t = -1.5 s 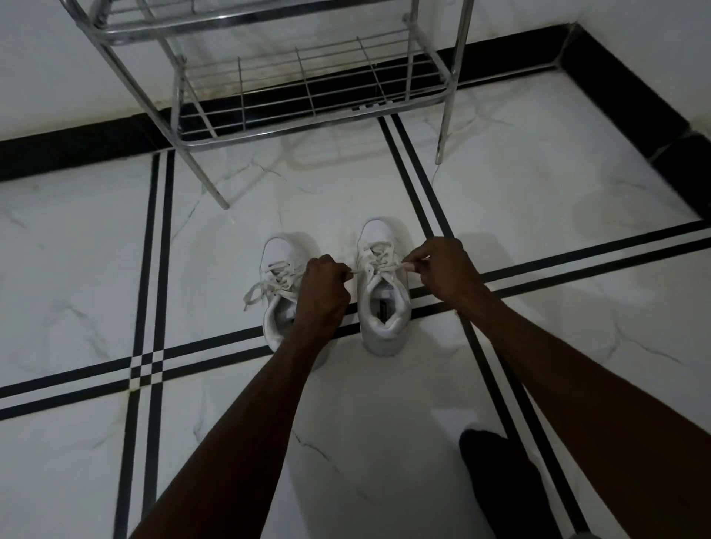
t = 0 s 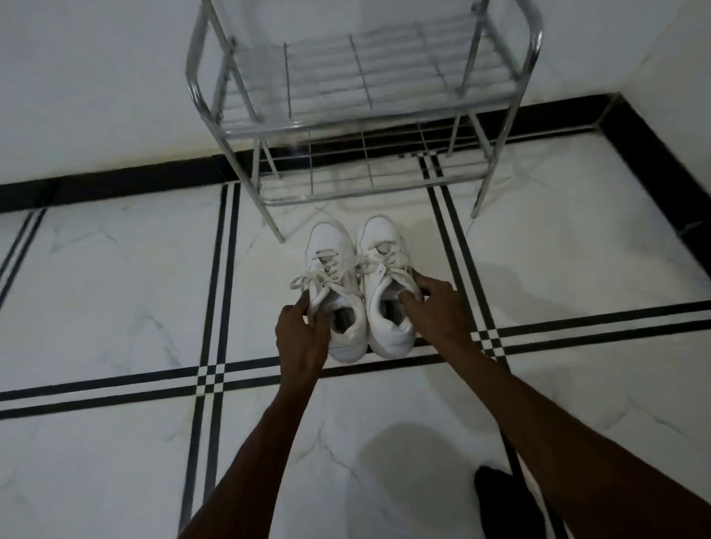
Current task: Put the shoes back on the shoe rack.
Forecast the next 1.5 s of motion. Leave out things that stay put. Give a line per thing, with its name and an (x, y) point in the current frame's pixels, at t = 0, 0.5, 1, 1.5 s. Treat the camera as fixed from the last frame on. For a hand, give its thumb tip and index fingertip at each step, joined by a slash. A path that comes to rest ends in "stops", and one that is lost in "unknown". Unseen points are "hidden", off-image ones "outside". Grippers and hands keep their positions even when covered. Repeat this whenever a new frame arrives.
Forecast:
white sneaker (left shoe): (336, 289) (261, 100) (302, 30) (310, 29)
white sneaker (right shoe): (386, 286) (366, 37) outside (369, 8)
left hand: (319, 309)/(318, 298) (205, 101)/(209, 100) (276, 14)/(268, 23) (301, 10)/(283, 17)
right hand: (406, 293)/(404, 277) (419, 35)/(412, 17) outside (382, 6)/(395, 10)

